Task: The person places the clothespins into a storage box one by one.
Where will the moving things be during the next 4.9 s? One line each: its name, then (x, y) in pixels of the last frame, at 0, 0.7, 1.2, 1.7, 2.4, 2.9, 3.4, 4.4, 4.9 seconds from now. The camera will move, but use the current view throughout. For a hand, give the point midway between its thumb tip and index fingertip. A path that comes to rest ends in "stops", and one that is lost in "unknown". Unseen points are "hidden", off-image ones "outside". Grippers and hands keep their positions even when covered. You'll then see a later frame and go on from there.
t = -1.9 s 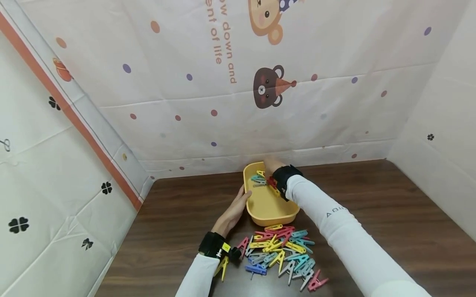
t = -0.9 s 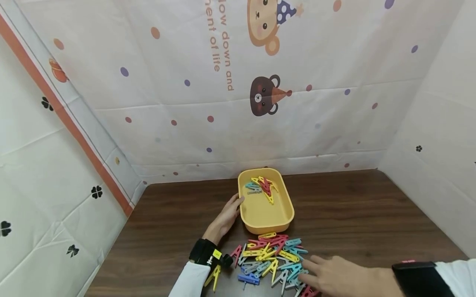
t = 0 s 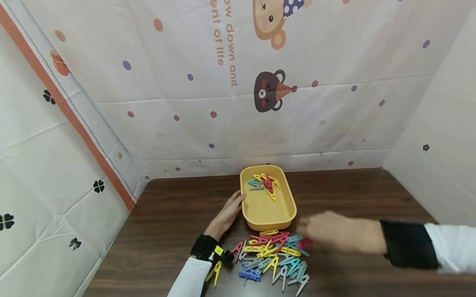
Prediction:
teal clothespin: (300, 271) (300, 271) (300, 271) (300, 271) (301, 273) (305, 248) (266, 170) (265, 179) (265, 179)

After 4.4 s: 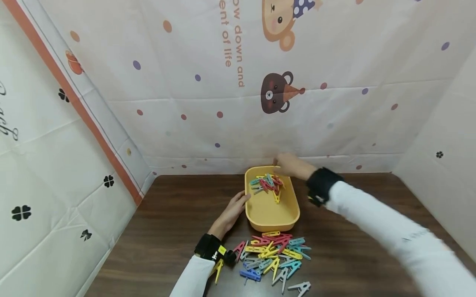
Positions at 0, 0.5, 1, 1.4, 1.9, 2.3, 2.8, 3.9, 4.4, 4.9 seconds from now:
grey clothespin: (301, 288) (301, 288) (288, 236) (278, 201) (273, 188) (270, 180) (270, 180) (270, 180) hidden hidden
teal clothespin: (297, 242) (297, 242) (297, 242) (297, 242) (297, 242) (297, 242) (297, 242) (310, 251) (265, 172) (265, 177)

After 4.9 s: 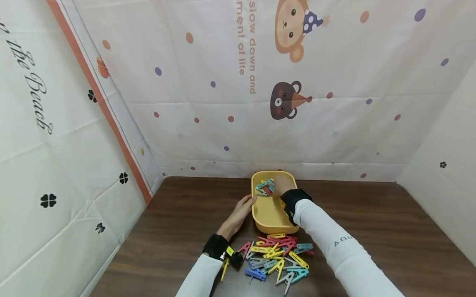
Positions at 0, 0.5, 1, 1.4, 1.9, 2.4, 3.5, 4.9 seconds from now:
red clothespin: (308, 252) (308, 252) (308, 253) (309, 254) (306, 250) (303, 191) (281, 184) (281, 184)
right hand: (278, 194) (279, 186) (308, 256) (311, 265) (320, 259) (308, 197) (274, 174) (298, 250)

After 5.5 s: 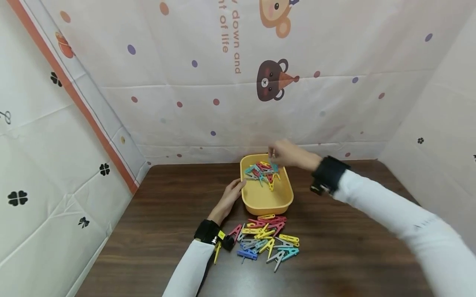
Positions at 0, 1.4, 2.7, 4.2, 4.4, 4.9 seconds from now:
teal clothespin: (274, 167) (262, 176) (262, 176) hidden hidden hidden
teal clothespin: (291, 252) (291, 252) (270, 172) (251, 174) stops
right hand: (272, 162) (298, 265) (282, 187) unknown

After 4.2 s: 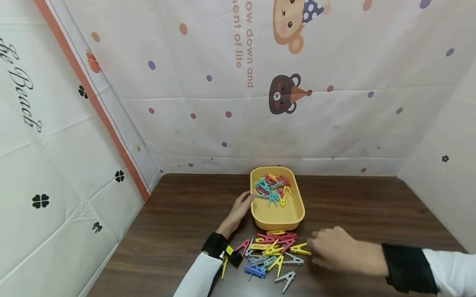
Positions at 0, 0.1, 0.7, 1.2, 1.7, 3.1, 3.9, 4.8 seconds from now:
yellow clothespin: (300, 249) (300, 249) (301, 253) (293, 202) hidden (270, 179) stops
grey clothespin: (294, 260) (294, 260) (294, 260) (294, 260) (294, 260) (291, 259) (296, 258) (278, 183)

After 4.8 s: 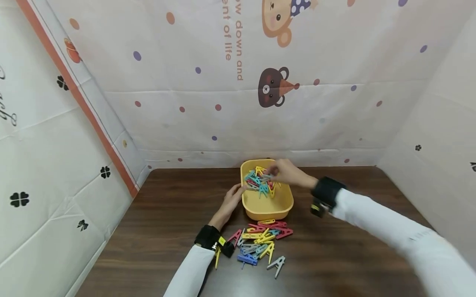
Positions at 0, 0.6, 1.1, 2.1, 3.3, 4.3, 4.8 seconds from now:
red clothespin: (285, 233) (285, 233) (285, 233) (284, 234) hidden (276, 182) (276, 182)
left hand: (247, 186) (246, 185) (245, 185) (246, 186) (247, 186) (246, 185) (247, 196)
right hand: (270, 179) (268, 170) (273, 183) (291, 244) (260, 171) (286, 171) (283, 178)

